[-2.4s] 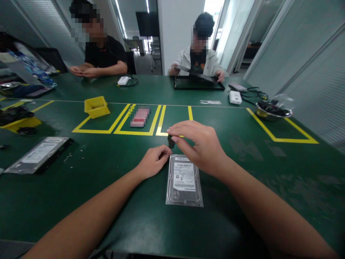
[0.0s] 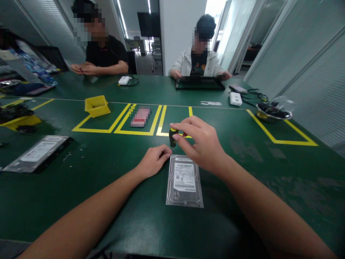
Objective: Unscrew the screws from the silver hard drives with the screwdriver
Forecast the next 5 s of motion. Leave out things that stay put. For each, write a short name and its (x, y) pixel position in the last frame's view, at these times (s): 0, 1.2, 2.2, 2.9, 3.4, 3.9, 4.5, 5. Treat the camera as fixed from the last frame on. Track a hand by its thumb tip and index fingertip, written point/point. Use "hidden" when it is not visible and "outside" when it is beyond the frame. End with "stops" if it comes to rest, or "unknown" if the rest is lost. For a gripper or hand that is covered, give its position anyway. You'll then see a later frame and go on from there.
right hand: (177, 135)/(170, 127) (175, 137)/(172, 130) (177, 136)/(172, 131) (180, 135)/(169, 130) (177, 135)/(169, 132) (177, 136)/(169, 131) (174, 137)/(172, 134) (178, 134)/(170, 131)

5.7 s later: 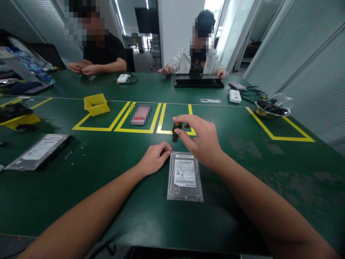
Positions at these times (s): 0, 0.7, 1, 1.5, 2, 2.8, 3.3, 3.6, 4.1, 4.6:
right hand: (179, 130)/(174, 124) (179, 131)/(172, 127) (179, 132)/(170, 126) (178, 137)/(166, 125) (178, 134)/(163, 126) (179, 132)/(168, 126) (178, 133)/(167, 125) (176, 133)/(168, 125) (180, 131)/(170, 126) (179, 132)/(171, 127)

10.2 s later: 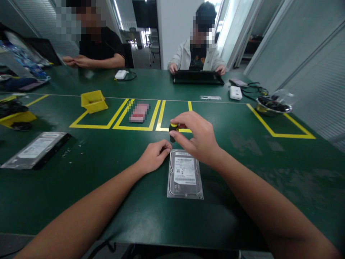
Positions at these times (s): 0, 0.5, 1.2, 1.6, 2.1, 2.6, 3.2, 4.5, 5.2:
black and yellow screwdriver: (173, 132) (173, 132) (175, 133) (173, 132) (174, 132) (172, 132) (172, 133) (222, 146) (232, 159)
right hand: (173, 133)/(171, 126) (173, 133)/(171, 126) (174, 132)/(172, 126) (182, 129)/(170, 124) (179, 130)/(168, 122) (178, 132)/(165, 120) (174, 133)/(166, 121) (216, 150)/(210, 124) (229, 164)/(229, 156)

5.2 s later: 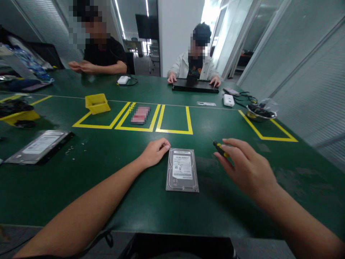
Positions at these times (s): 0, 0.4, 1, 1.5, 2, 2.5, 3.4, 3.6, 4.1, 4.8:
black and yellow screwdriver: (220, 150) (211, 148) (207, 147) (205, 149) stops
left hand: (169, 146)/(169, 149) (170, 146)/(169, 149) (171, 147)/(170, 148) (171, 146)/(170, 148) (170, 146)/(170, 146) (159, 145)/(160, 144) (104, 156)/(90, 158) (101, 154)/(88, 155) (85, 149)/(82, 148) (93, 149)/(88, 151)
right hand: (219, 156)/(219, 149) (212, 157)/(211, 153) (206, 159)/(205, 155) (194, 194)/(187, 174) (189, 190)/(184, 172) stops

